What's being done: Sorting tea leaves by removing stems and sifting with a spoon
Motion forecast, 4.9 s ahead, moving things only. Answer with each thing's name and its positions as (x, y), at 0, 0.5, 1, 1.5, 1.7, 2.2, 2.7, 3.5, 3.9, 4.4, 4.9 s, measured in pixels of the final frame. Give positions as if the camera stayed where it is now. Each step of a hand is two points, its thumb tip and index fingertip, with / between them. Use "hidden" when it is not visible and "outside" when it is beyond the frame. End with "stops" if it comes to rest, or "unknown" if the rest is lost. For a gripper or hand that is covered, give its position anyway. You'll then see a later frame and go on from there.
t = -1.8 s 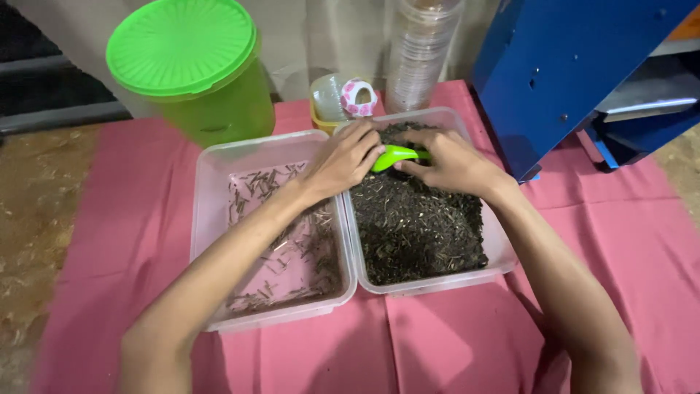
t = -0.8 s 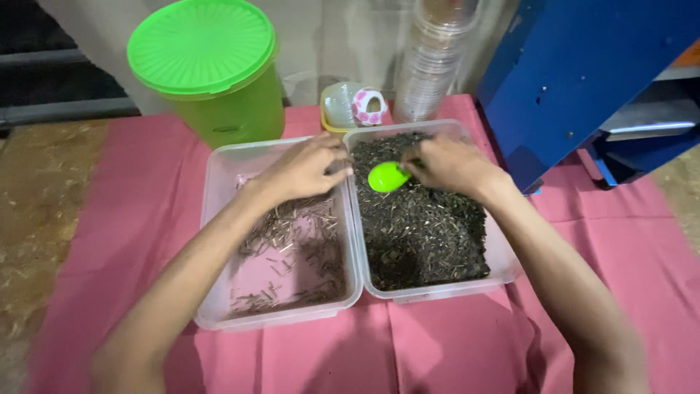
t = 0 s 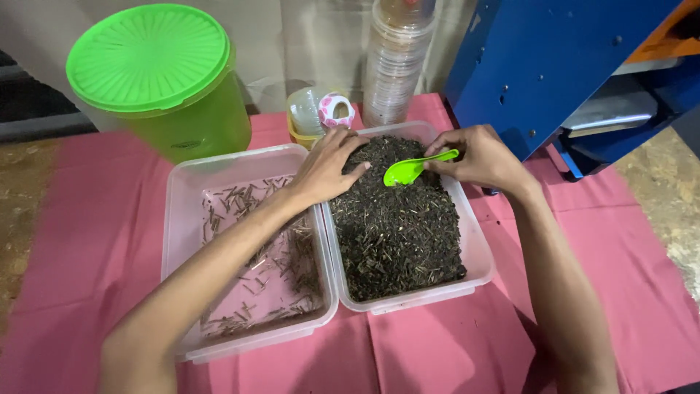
green plastic spoon: (413, 167) (415, 127) (412, 126) (413, 128) (420, 147) (423, 239) (421, 259) (401, 180) (415, 161) (433, 157) (430, 138)
left hand: (364, 169)/(366, 145) (366, 172)/(369, 148) (366, 173)/(367, 150) (359, 163)/(368, 152) (347, 168)/(364, 151) (353, 162)/(361, 161) (355, 162)/(362, 159) (353, 160)/(358, 159) (348, 159)/(357, 159) (376, 199)/(376, 168) (376, 192)/(383, 163)
right hand: (430, 165)/(427, 153) (419, 127)/(414, 119) (405, 136)/(406, 134) (405, 143)/(414, 148) (421, 130)/(418, 128) (413, 229)/(419, 221) (420, 260)/(419, 261) (405, 179)/(400, 177) (420, 154)/(416, 153) (443, 159)/(446, 154) (446, 136)/(448, 124)

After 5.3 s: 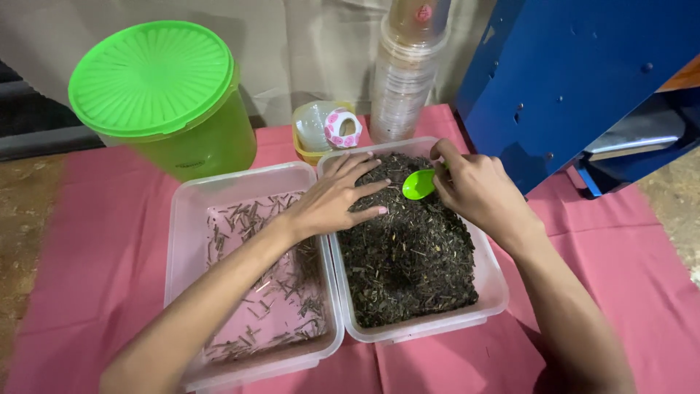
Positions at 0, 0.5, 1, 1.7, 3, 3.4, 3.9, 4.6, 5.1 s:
green plastic spoon: (423, 182) (416, 185) (414, 188) (409, 188) (430, 176) (439, 167) (423, 160) (433, 160) (428, 163)
left hand: (383, 214)/(386, 188) (383, 216)/(386, 193) (383, 218)/(389, 193) (373, 200)/(383, 192) (372, 194)/(370, 192) stops
right hand: (435, 172)/(438, 160) (432, 172)/(433, 162) (428, 176)/(431, 170) (424, 175)/(423, 166) (440, 162)/(441, 146) (451, 156)/(451, 140) (437, 152)/(435, 144) (449, 147)/(448, 138) (443, 149)/(441, 140)

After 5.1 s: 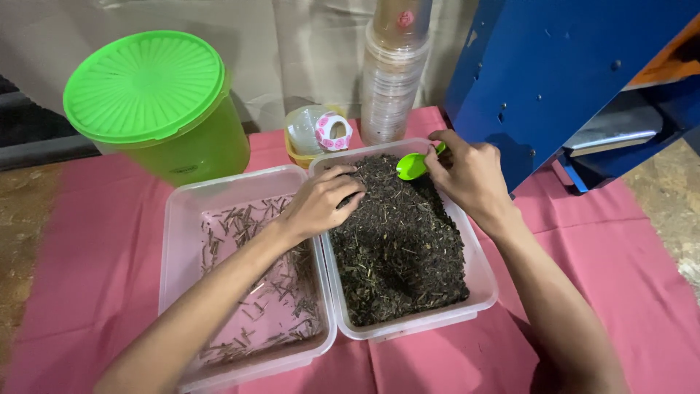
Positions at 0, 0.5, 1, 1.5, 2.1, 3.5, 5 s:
green plastic spoon: (417, 163) (410, 161) (409, 166) (409, 170) (410, 172) (399, 176) (393, 174)
right hand: (431, 149)/(429, 140) (428, 147)/(424, 141) (423, 150)/(420, 141) (425, 155)/(423, 142) (428, 157)/(423, 139) (416, 160)/(409, 147) (412, 157)/(412, 148)

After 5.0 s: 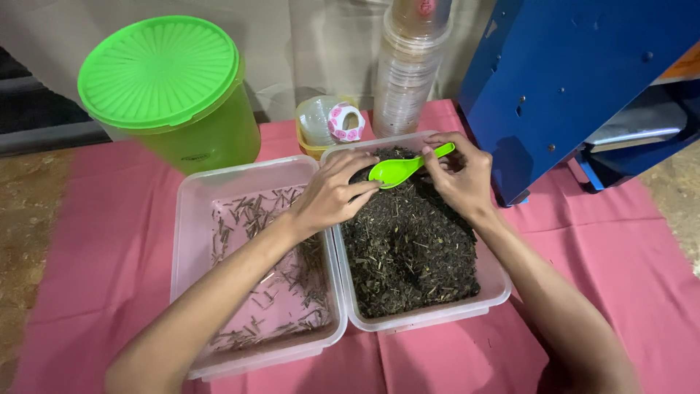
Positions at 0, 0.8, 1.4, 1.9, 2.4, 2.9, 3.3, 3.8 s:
green plastic spoon: (405, 166) (390, 170) (305, 194) (414, 177) (430, 154) (418, 194) (428, 198) (389, 161)
left hand: (373, 189)/(378, 186) (365, 178)/(360, 176) (289, 207)/(287, 199) (388, 191)/(384, 180) (384, 170)/(386, 158) (361, 175)/(370, 163) (367, 192)/(360, 182) (366, 186)/(368, 179)
right hand: (425, 150)/(425, 141) (403, 138)/(395, 123) (311, 171)/(298, 153) (424, 156)/(417, 144) (439, 154)/(427, 143) (418, 189)/(409, 184) (448, 208)/(439, 196) (408, 176)/(388, 148)

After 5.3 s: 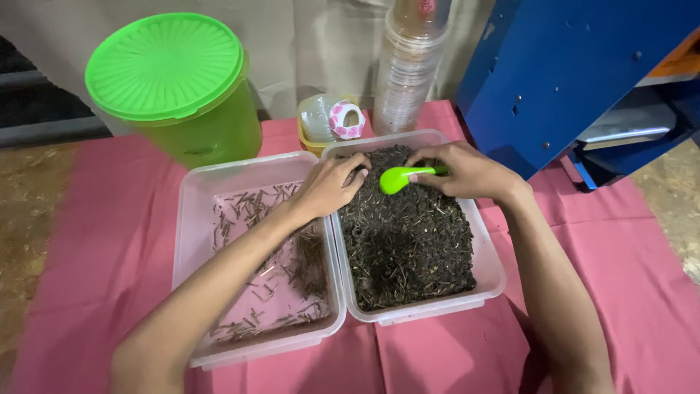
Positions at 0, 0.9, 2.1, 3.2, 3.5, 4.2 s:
green plastic spoon: (404, 175) (450, 172) (452, 159) (389, 178) (323, 227) (374, 168)
left hand: (362, 177)/(368, 175) (367, 182)/(367, 177) (415, 189)/(414, 186) (352, 196)/(354, 194) (285, 269)/(284, 272) (330, 200)/(332, 186)
right hand: (408, 180)/(404, 169) (473, 164)/(484, 172) (462, 160)/(461, 152) (403, 163)/(401, 154) (337, 218)/(329, 204) (381, 155)/(386, 152)

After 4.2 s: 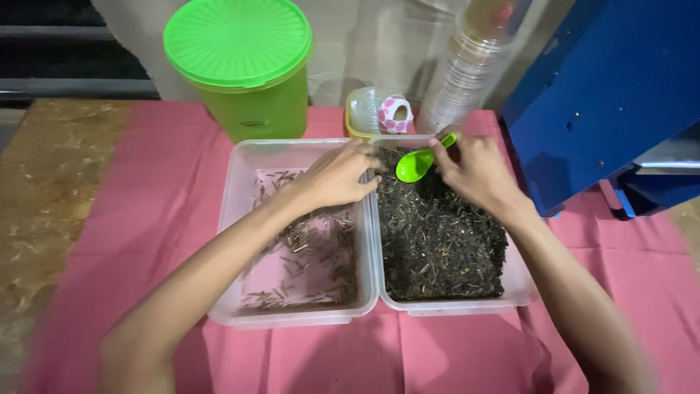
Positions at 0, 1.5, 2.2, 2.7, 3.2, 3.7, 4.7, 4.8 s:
green plastic spoon: (422, 161) (482, 151) (461, 171) (466, 189) (468, 169) (459, 145) (449, 172) (459, 165)
left hand: (375, 186)/(376, 173) (397, 177)/(397, 167) (396, 192)/(395, 180) (417, 180)/(407, 173) (402, 173)/(404, 166) (423, 173)/(423, 167) (402, 163)/(407, 158) (403, 166)/(408, 162)
right hand: (432, 149)/(436, 147) (488, 158)/(488, 151) (468, 166)/(473, 167) (487, 203)/(483, 196) (486, 179)/(476, 160) (479, 161)/(466, 138) (453, 177)/(450, 165) (463, 172)/(461, 158)

